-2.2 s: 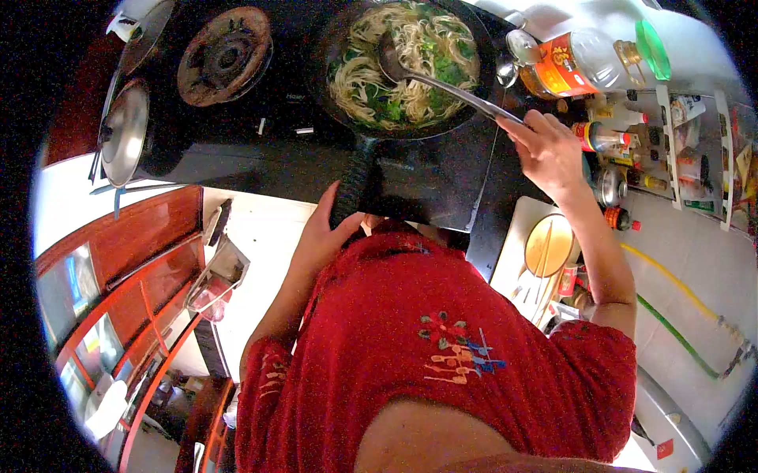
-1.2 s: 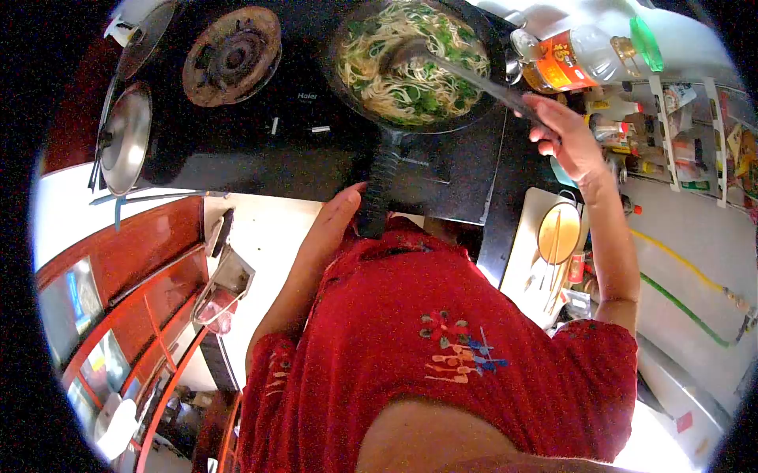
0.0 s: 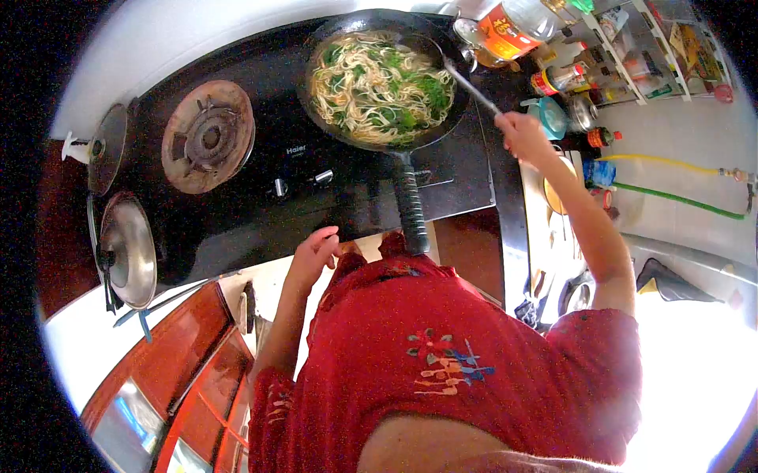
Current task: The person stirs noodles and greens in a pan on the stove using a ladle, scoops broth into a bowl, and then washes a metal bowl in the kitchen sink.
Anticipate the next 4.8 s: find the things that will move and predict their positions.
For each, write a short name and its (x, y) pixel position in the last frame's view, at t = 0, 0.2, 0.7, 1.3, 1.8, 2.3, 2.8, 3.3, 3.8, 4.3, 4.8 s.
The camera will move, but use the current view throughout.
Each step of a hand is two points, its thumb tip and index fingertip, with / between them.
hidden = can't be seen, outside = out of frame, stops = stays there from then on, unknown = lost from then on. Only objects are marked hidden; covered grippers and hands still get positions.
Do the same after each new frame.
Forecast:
long metal ladle: (458, 78) (458, 118) (447, 56) (451, 112) (452, 79) (467, 109) (443, 107) (407, 53) (413, 121) (434, 62) (386, 106)
left hand: (335, 238)/(337, 230) (351, 229)/(352, 220) (336, 235)/(337, 226) (337, 238)/(338, 229) (336, 241)/(338, 232) (323, 247)/(325, 237) (318, 242)/(320, 234) (322, 239)/(325, 233) (323, 244)/(325, 238) (330, 242)/(331, 236) (321, 245)/(323, 241)
right hand: (498, 119)/(501, 129) (498, 141)/(490, 159) (500, 103)/(501, 106) (484, 132)/(479, 146) (502, 118)/(501, 125) (516, 141)/(513, 134) (492, 131)/(481, 127) (481, 92)/(469, 71) (499, 155)/(472, 126) (492, 124)/(488, 105) (437, 160)/(435, 140)

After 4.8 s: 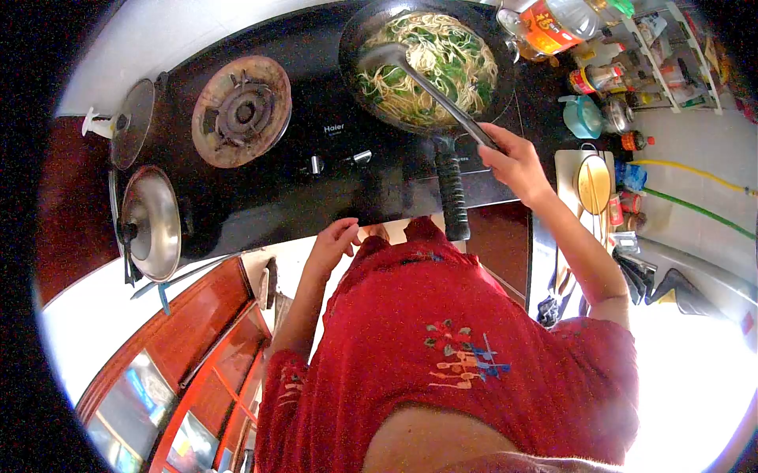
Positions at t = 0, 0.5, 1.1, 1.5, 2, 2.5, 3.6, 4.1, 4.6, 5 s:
long metal ladle: (432, 91) (467, 85) (497, 47) (495, 100) (520, 81) (533, 90) (525, 112) (478, 114) (494, 86) (455, 111)
left hand: (356, 226)/(357, 223) (363, 219)/(364, 216) (381, 217)/(383, 216) (395, 215)/(394, 210) (371, 229)/(373, 224) (371, 227)/(373, 223) (366, 224)/(369, 220) (371, 222)/(373, 218) (370, 222)/(371, 219) (368, 215)/(371, 211)
right hand: (482, 150)/(480, 130) (537, 132)/(537, 107) (543, 95)/(547, 85) (531, 170)/(533, 163) (541, 142)/(544, 138) (578, 160)/(586, 147) (607, 170)/(600, 156) (542, 167)/(541, 154) (524, 155)/(529, 143) (502, 177)/(500, 167)

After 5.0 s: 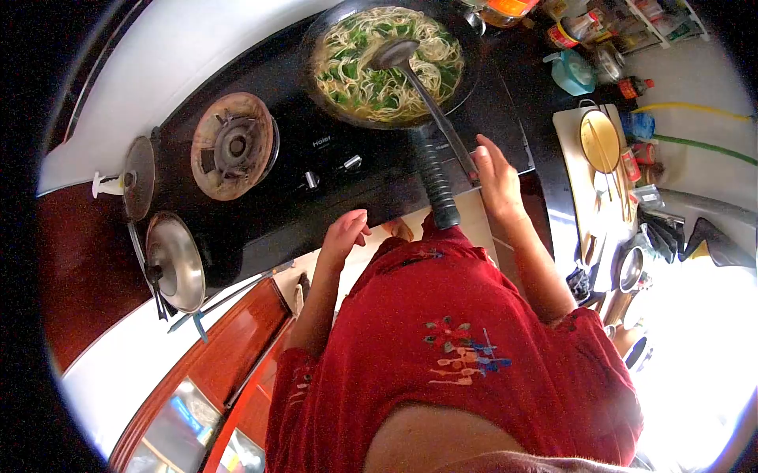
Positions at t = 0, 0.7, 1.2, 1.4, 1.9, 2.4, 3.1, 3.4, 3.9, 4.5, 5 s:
pair of wooden chopsticks: (604, 151) (604, 151) (604, 151) (604, 151) (604, 151) (604, 151) (604, 151) (604, 151) (604, 151) (618, 162) (637, 277)
left hand: (363, 217)/(368, 212) (358, 223)/(359, 230) (371, 246)/(370, 227) (401, 251)/(401, 233) (576, 246)/(582, 234) (570, 303)/(583, 272) (540, 289)/(567, 259) (535, 288)/(552, 257) (436, 258)/(425, 239) (448, 257)/(441, 247) (478, 254)/(472, 244)
right hand: (482, 152)/(482, 141) (460, 211)/(464, 208) (465, 226)/(469, 222) (485, 235)/(485, 217) (566, 242)/(576, 220) (563, 254)/(542, 234) (608, 236)/(597, 217) (525, 290)/(524, 265) (609, 199)/(634, 193) (619, 194)/(616, 192) (622, 289)/(623, 291)

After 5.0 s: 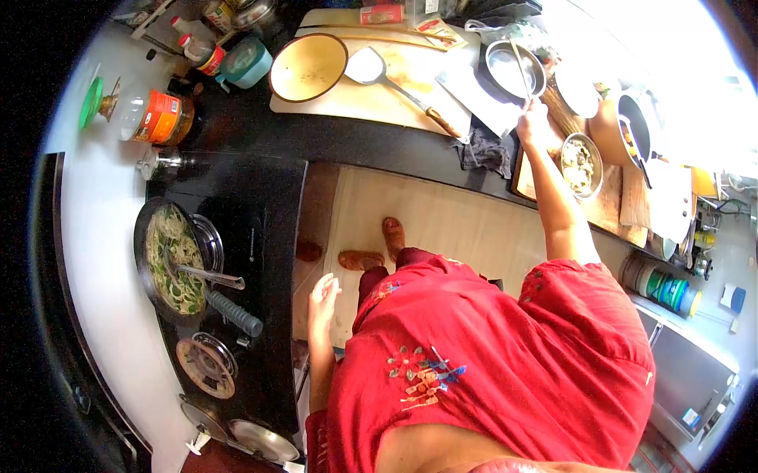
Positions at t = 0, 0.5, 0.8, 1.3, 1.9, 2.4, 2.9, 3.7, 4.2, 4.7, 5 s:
long metal ladle: (199, 273) (199, 273) (199, 273) (199, 273) (199, 273) (180, 268) (144, 252) (180, 258) (142, 239) (173, 247) (170, 269)
pair of wooden chopsticks: (521, 71) (513, 65) (509, 64) (505, 81) (505, 81) (505, 81) hidden hidden hidden hidden hidden
left hand: (334, 282)/(332, 274) (332, 290)/(331, 284) (327, 298)/(326, 291) (332, 299)/(330, 291) (291, 313)/(291, 304) (279, 350)/(281, 344) (268, 337)/(270, 329) (272, 330)/(274, 324) (274, 331)/(277, 325) (277, 333)/(281, 326) (272, 331)/(275, 324)
right hand: (526, 101)/(532, 99) (514, 90)/(522, 90) (515, 81)/(531, 82) (372, 199)/(379, 196) (247, 269)/(249, 250) (205, 277)/(210, 257) (161, 253)/(172, 250) (195, 246)/(185, 228) (155, 242)/(163, 236) (176, 246)/(189, 243) (167, 261)/(180, 265)

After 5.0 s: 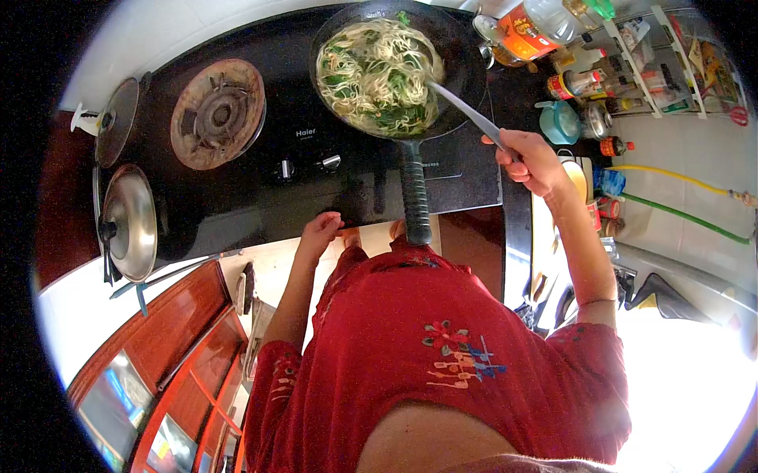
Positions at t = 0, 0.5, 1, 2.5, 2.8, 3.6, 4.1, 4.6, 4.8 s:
long metal ladle: (459, 105) (450, 43) (465, 87) (450, 125) (474, 81) (455, 126) (495, 81) (457, 98) (487, 92)
left hand: (338, 218)/(340, 215) (336, 227)/(337, 225) (342, 227)/(343, 225) (411, 227)/(408, 213) (412, 229)/(408, 221) (417, 231)/(415, 220) (395, 213)/(400, 216) (335, 195)/(340, 199) (341, 187)/(347, 192)
right hand: (504, 132)/(488, 142) (502, 90)/(505, 73) (497, 118)/(489, 122) (510, 143)/(508, 152) (524, 117)/(513, 109) (511, 141)/(492, 141) (542, 120)/(538, 102) (535, 138)/(514, 121) (566, 144)/(544, 123)

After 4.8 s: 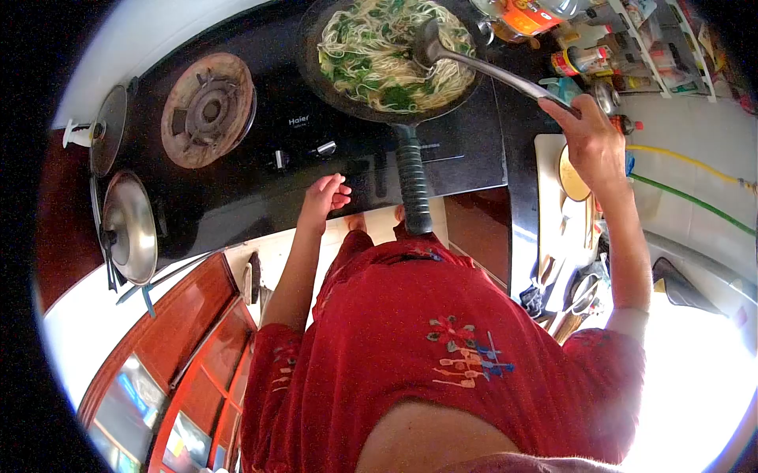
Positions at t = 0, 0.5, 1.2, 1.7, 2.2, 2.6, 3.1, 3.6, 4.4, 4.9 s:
long metal ladle: (486, 69) (399, 28) (426, 76) (428, 100) (397, 40) (461, 29) (465, 65) (472, 22) (484, 53) (473, 100)
left hand: (337, 175)/(343, 179) (319, 154)/(336, 160) (323, 148)/(336, 155) (319, 149)/(333, 156) (316, 147)/(331, 158) (316, 146)/(331, 157) (320, 144)/(333, 156) (319, 150)/(332, 159) (318, 150)/(329, 158) (312, 155)/(324, 162)
right hand: (573, 124)/(549, 102) (470, 84)/(459, 67) (507, 133)/(499, 108) (502, 149)/(501, 122) (477, 77)/(470, 53) (515, 79)/(518, 64) (526, 134)/(525, 122) (516, 72)/(520, 64) (534, 110)/(527, 110) (519, 148)/(507, 152)

